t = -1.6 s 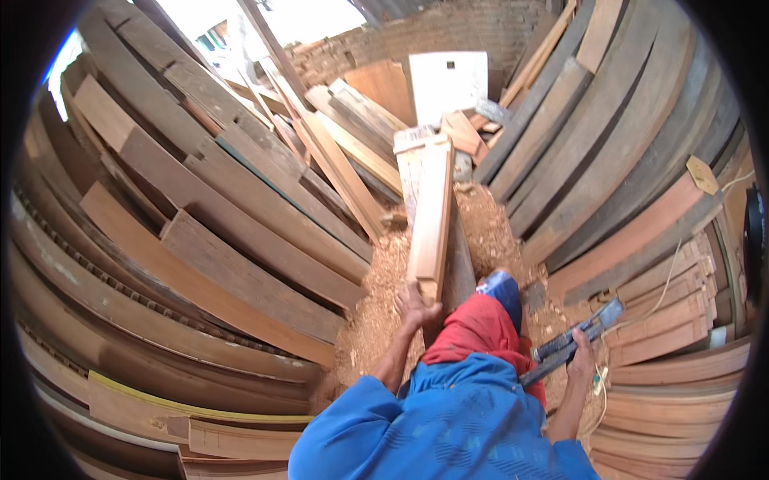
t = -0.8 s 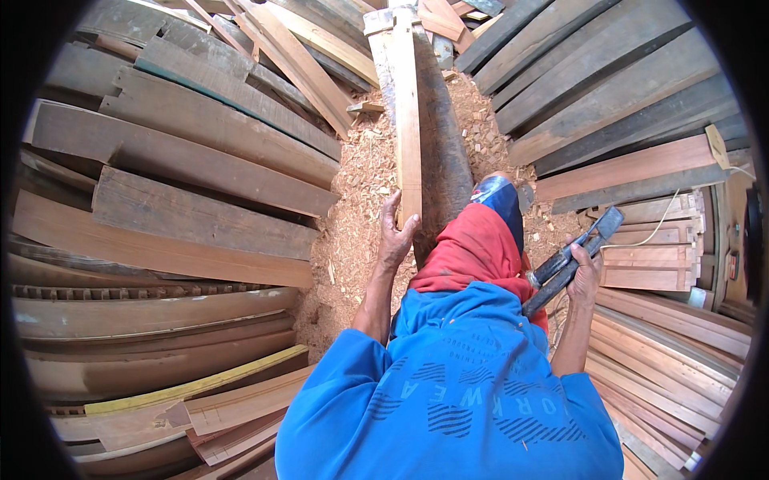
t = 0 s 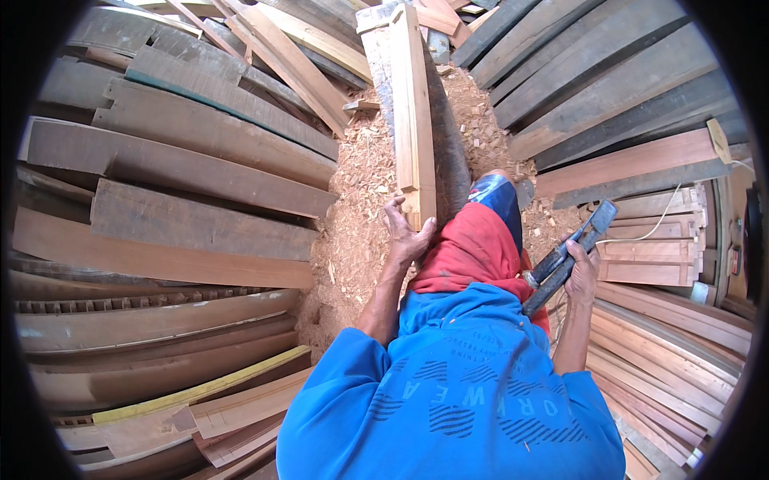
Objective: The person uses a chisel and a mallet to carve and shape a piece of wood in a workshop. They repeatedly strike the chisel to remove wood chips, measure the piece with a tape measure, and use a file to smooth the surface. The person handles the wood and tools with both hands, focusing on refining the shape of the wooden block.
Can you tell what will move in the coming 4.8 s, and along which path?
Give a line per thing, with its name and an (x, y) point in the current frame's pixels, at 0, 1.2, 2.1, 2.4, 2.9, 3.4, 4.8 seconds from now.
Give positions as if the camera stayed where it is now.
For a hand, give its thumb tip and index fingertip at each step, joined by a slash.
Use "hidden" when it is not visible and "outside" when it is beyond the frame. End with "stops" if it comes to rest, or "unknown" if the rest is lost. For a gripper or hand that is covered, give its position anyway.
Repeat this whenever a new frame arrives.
light wooden plank with tenon ends: (413, 120) (421, 116) (457, 93) stops
chisel with a worn pale butt: (554, 258) (550, 254) (533, 221) (450, 142) (449, 130) (437, 130) (442, 163)
dark wooden mallet: (585, 240) (582, 233) (552, 187) (557, 173) (552, 248) (565, 218) (505, 103)
left hand: (429, 220)/(402, 198) (417, 226)/(405, 202) (526, 260)/(549, 244) (483, 133)/(473, 131) (478, 120)/(462, 121) (463, 118)/(449, 121) (465, 153)/(456, 136)
right hand: (570, 242)/(572, 236) (564, 239)/(563, 232) (542, 197)/(536, 195) (520, 191)/(518, 192) (504, 231)/(522, 226) (521, 211)/(535, 209) (491, 152)/(508, 139)

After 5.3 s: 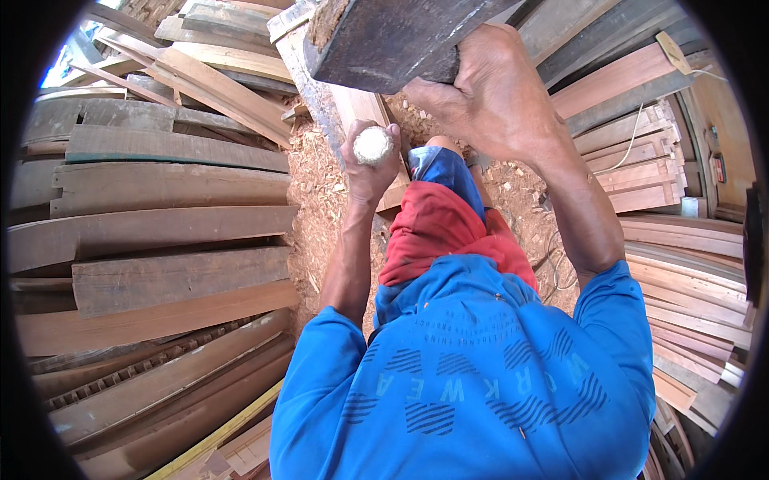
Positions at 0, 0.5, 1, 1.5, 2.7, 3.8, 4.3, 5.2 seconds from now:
chisel with a worn pale butt: (373, 149) (381, 167) (377, 158) (372, 140) (361, 142) (364, 158) (360, 146) (339, 140)
dark wooden mallet: (408, 36) (391, 115) (388, 118) (388, 100) (467, 65) (457, 72) (468, 40) (388, 111)
left hand: (397, 128)/(384, 131) (400, 155)/(387, 139) (405, 142)/(381, 117) (399, 123)/(390, 119) (385, 126)/(371, 120) (387, 145)/(364, 128) (386, 133)/(369, 128) (371, 130)/(367, 121)
right hand: (423, 85)/(416, 58) (414, 150)/(430, 131) (412, 134)/(436, 125) (415, 118)/(430, 101) (439, 125)/(466, 109) (418, 130)/(453, 128) (408, 101)/(438, 102) (425, 147)/(423, 129)

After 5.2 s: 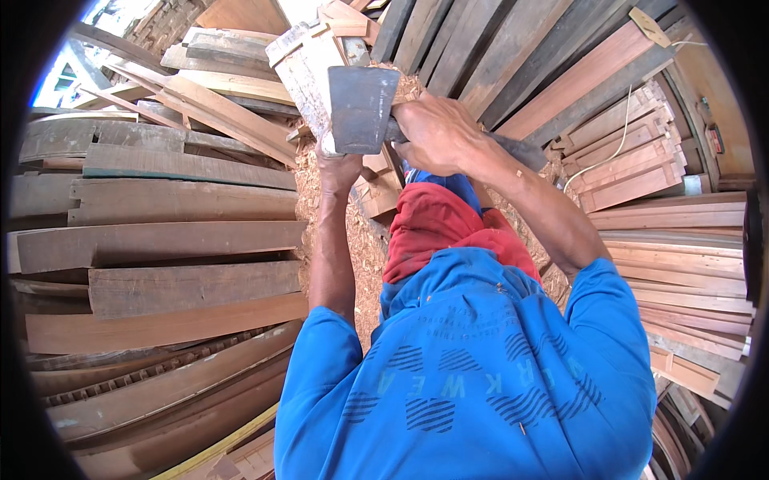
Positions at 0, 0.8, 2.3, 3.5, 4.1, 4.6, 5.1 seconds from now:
light wooden plank with tenon ends: (375, 174) (375, 174) (375, 174) (340, 113) (328, 132) (351, 127) (348, 119)
chisel with a worn pale butt: (335, 148) (350, 144) (343, 145) (473, 185) (455, 175) (448, 175) (457, 178)
dark wooden mallet: (373, 114) (437, 48) (473, 102) (481, 147) (460, 135) (452, 136) (465, 137)
left hand: (363, 136)/(359, 128) (364, 125)/(355, 130) (361, 140)/(350, 141) (381, 200)/(334, 180) (349, 213)/(323, 187) (349, 204)/(337, 200) (366, 161)/(322, 152)
right hand: (408, 143)/(405, 127) (415, 102)/(445, 96) (436, 133)/(443, 130) (469, 162)/(465, 168) (450, 151)/(452, 148) (443, 155)/(446, 152) (452, 159)/(451, 157)

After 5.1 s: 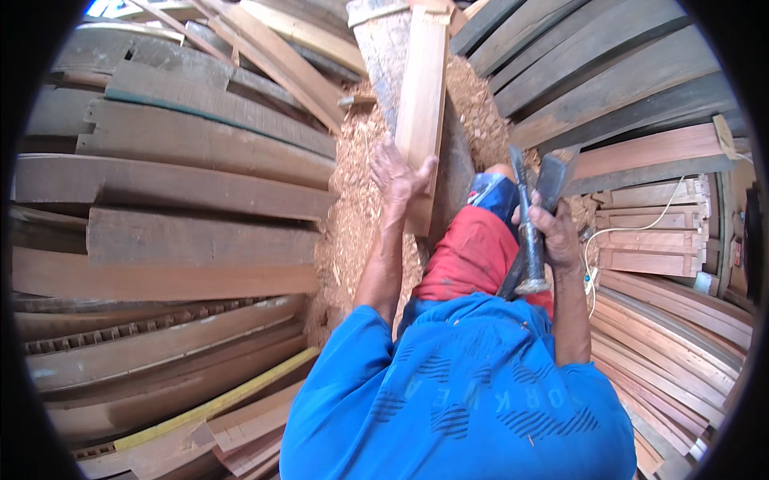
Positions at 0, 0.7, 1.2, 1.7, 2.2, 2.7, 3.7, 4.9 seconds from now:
light wooden plank with tenon ends: (422, 114) (399, 109) (403, 111) (410, 116) (406, 125) (405, 150) (436, 235) (423, 181)
chisel with a worn pale butt: (527, 228) (548, 243) (566, 250) (572, 225) (614, 196) (599, 177) (596, 168) (584, 206)
dark wooden mallet: (549, 192) (573, 218) (592, 233) (588, 207) (621, 177) (593, 142) (593, 132) (602, 172)
left hand: (427, 163)/(383, 138) (366, 159)/(355, 124) (438, 116)/(425, 95) (429, 95)/(415, 93) (411, 112)/(373, 124) (427, 171)/(389, 147) (457, 273)/(419, 256) (429, 200)/(414, 183)
right hand: (532, 210)/(526, 202) (559, 229)/(549, 225) (578, 239)/(575, 232) (583, 212)/(561, 200) (620, 181)/(604, 182) (597, 156)/(583, 160) (596, 152)/(583, 159) (594, 181)/(579, 182)

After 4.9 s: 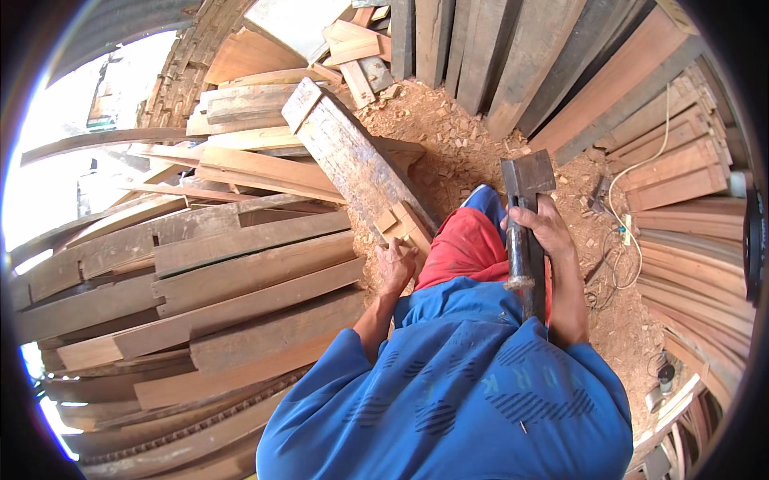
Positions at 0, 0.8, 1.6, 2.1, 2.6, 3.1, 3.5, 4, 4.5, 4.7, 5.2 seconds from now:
light wooden plank with tenon ends: (408, 236) (412, 253) stops
chisel with a worn pale butt: (517, 234) (392, 168) (440, 180) (451, 182) (455, 182) (450, 186) (445, 188) (444, 190) (427, 184) (427, 190) (433, 198)
dark wooden mallet: (530, 186) (484, 194) (544, 172) (524, 151) (506, 157) (483, 169) (511, 148) (471, 173) (504, 149) (466, 170) (459, 179)
left hand: (417, 251)/(401, 242) (413, 171)/(406, 168) (459, 184)/(452, 176) (465, 189)/(461, 178) (470, 190)/(462, 179) (466, 192)/(461, 181) (459, 195)/(453, 184) (457, 197)/(453, 177) (444, 185)/(437, 181) (446, 195)/(439, 184) (446, 200)/(439, 188)
right hand: (514, 209)/(513, 205) (441, 217)/(448, 211) (498, 185)/(505, 190) (489, 175)/(504, 170) (485, 188)/(500, 186) (485, 195)/(502, 191) (484, 177)/(503, 178) (474, 201)/(490, 199) (479, 178)/(499, 169) (464, 198)/(480, 192) (464, 205)/(479, 203)

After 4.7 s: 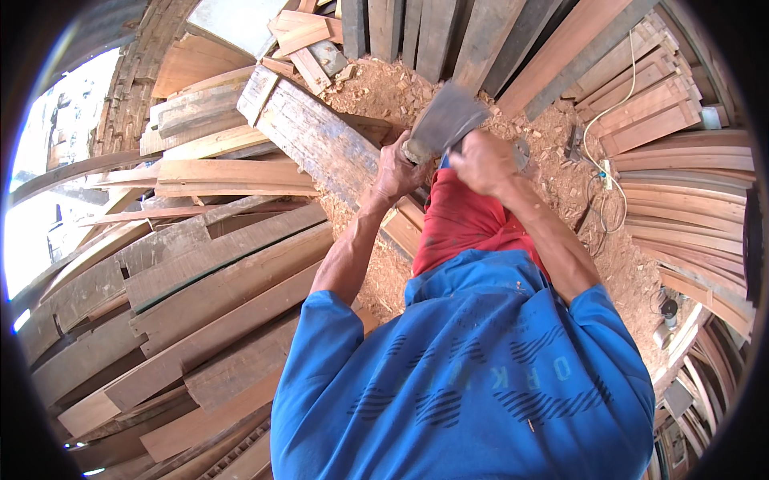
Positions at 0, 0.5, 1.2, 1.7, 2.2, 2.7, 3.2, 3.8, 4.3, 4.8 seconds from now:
chisel with a worn pale butt: (410, 154) (416, 163) (417, 161) (404, 147) (410, 136) (420, 146) (416, 142) (429, 140) (399, 134) (410, 135)
dark wooden mallet: (451, 124) (443, 135) (448, 122) (476, 120) (547, 89) (513, 84) (557, 71) (460, 109) (481, 116) (559, 90)
left hand: (431, 156)/(422, 145) (432, 161)/(421, 151) (430, 165)/(421, 149) (426, 147)/(417, 141) (431, 132)/(422, 129) (435, 148)/(427, 143) (434, 145)/(425, 138) (444, 160)/(437, 144) (421, 129)/(410, 128) (432, 133)/(421, 130)
right hand: (454, 152)/(470, 145) (454, 162)/(468, 157) (449, 150)/(466, 145) (468, 151)/(481, 144) (511, 112)/(520, 114) (489, 111)/(499, 110) (502, 92)/(517, 103) (463, 140)/(479, 138) (469, 156)/(482, 144) (522, 115)/(529, 114)

